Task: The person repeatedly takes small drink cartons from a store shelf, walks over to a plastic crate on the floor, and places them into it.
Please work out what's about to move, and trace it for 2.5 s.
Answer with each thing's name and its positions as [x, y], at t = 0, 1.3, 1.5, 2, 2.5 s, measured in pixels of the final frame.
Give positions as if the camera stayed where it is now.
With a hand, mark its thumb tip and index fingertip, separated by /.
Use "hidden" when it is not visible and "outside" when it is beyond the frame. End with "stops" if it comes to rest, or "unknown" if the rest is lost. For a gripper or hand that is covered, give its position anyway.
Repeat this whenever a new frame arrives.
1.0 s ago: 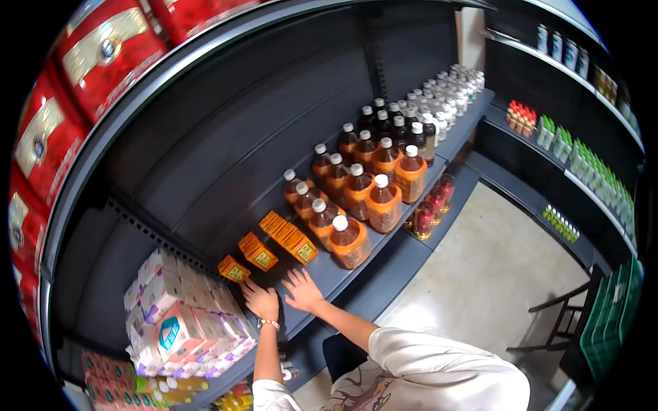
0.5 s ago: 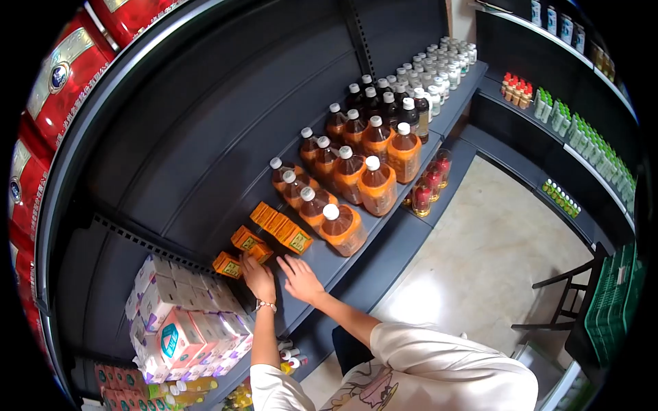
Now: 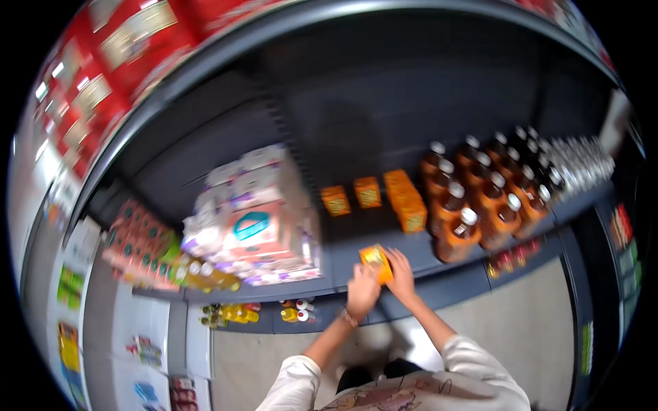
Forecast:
small orange drink carton: [376, 264] outside outside outside hidden
left hand: [376, 285]/[377, 266] outside outside outside unknown
right hand: [383, 271]/[386, 251] outside outside outside unknown

